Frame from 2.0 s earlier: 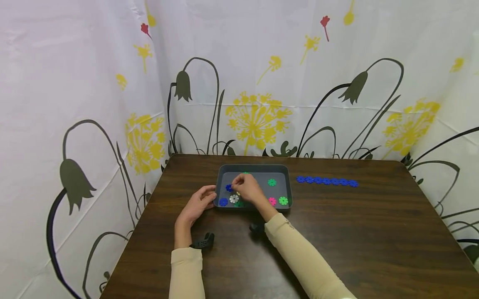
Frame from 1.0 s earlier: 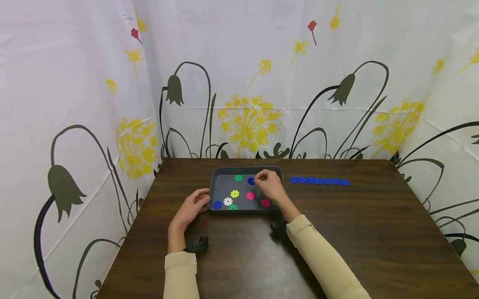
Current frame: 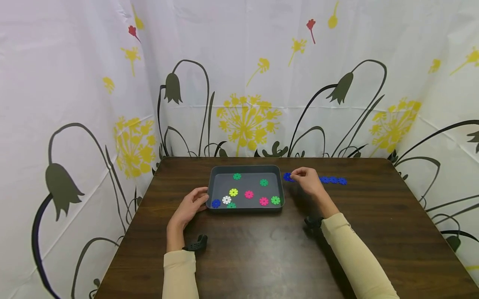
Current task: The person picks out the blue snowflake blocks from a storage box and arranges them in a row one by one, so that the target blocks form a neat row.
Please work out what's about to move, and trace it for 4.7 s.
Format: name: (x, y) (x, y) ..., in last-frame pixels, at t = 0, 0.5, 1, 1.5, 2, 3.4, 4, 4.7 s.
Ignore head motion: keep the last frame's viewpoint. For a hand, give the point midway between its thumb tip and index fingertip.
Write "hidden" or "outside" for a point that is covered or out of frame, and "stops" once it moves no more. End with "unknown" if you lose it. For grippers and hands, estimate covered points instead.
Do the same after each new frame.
blue snowflake block: (287, 176) (318, 174) (340, 176) (351, 179) (351, 180) hidden (351, 181) (351, 181)
right hand: (281, 175) (311, 172) (333, 174) (343, 178) (344, 179) (317, 172) (285, 170) (246, 178)

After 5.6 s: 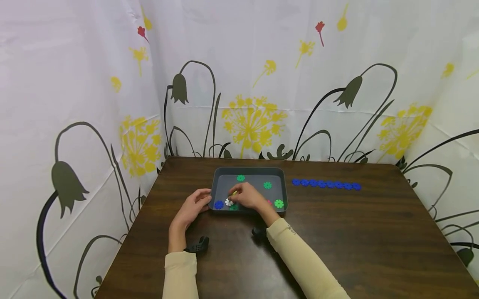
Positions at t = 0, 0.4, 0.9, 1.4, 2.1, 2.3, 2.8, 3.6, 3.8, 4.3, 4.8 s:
blue snowflake block: (219, 205) (219, 205) (219, 205) (218, 205) (221, 205) (222, 199) (231, 195) (255, 189) (260, 189) (281, 181) (303, 180)
right hand: (220, 197) (214, 199) (211, 201) (211, 202) (215, 202) (216, 197) (225, 193) (249, 186) (254, 186) (276, 180) (297, 178)

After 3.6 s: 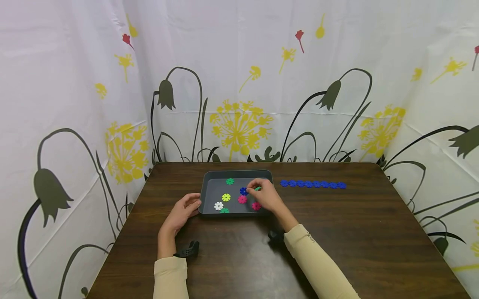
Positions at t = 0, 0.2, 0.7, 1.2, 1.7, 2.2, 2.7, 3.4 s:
blue snowflake block: (244, 191) (249, 191) (270, 182) (290, 180) (310, 181) (327, 179) (346, 181) (352, 184)
right hand: (238, 189) (243, 189) (264, 181) (284, 179) (304, 180) (321, 178) (338, 180) (342, 185)

